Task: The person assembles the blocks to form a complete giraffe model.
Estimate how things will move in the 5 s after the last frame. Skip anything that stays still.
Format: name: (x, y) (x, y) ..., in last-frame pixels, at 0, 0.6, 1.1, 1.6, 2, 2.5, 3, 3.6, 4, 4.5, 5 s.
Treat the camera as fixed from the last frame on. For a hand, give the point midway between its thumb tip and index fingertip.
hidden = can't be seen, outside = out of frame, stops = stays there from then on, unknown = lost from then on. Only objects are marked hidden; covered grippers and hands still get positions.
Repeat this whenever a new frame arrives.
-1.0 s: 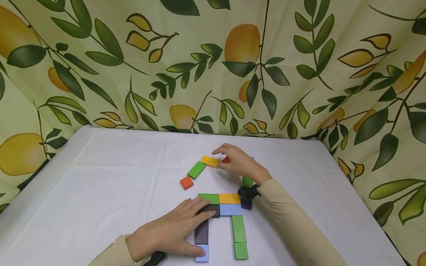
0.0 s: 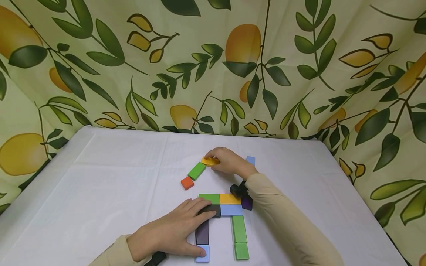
yellow rectangular block: (210, 162) (214, 152) (226, 151) (233, 151) (239, 151) (245, 147) (249, 145) (252, 149) stops
right hand: (209, 164) (214, 155) (225, 152) (233, 151) (236, 152) (245, 148) (250, 144) (255, 145) (254, 146) stops

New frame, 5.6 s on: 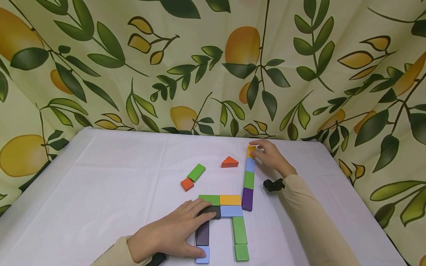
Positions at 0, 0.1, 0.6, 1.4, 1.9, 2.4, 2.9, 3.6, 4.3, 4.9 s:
right hand: (253, 149) (253, 149) (244, 149) (221, 159) (207, 166) (200, 171) (196, 172) (190, 174) (187, 187) (184, 187)

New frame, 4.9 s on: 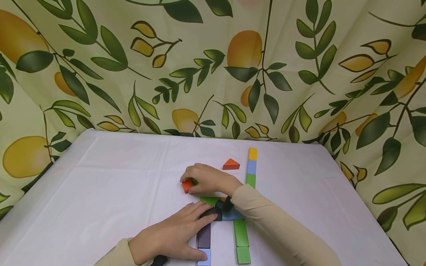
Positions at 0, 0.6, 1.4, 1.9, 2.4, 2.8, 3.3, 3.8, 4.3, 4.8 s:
small red square block: (188, 186) (197, 175) (214, 161) (225, 154) (237, 149) (243, 148) (251, 146) (254, 146) stops
right hand: (186, 189) (195, 177) (212, 163) (224, 155) (237, 149) (244, 149) (251, 147) (256, 146) stops

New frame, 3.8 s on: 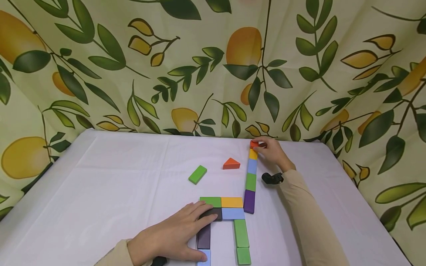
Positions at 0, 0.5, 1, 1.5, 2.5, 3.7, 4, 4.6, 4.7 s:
right hand: (256, 145) (257, 143) (257, 143) (257, 143) (258, 143) (248, 151) (242, 155) (234, 161) (232, 162)

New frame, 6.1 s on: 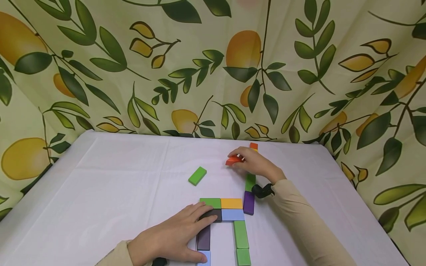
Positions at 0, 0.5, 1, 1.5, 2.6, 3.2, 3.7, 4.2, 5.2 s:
red triangular block: (233, 160) (241, 156) (250, 153) (255, 152) (266, 150) stops
right hand: (234, 162) (241, 158) (249, 154) (256, 152) (266, 151) (269, 150) (269, 148) stops

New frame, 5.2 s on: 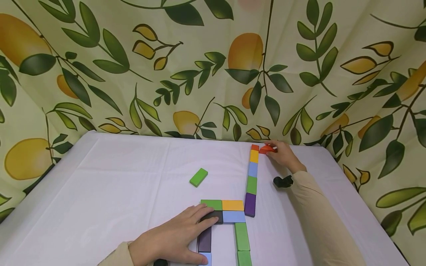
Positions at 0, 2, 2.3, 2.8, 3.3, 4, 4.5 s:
right hand: (269, 149) (258, 173) (255, 182) (247, 197) (239, 221) (237, 225) (237, 226)

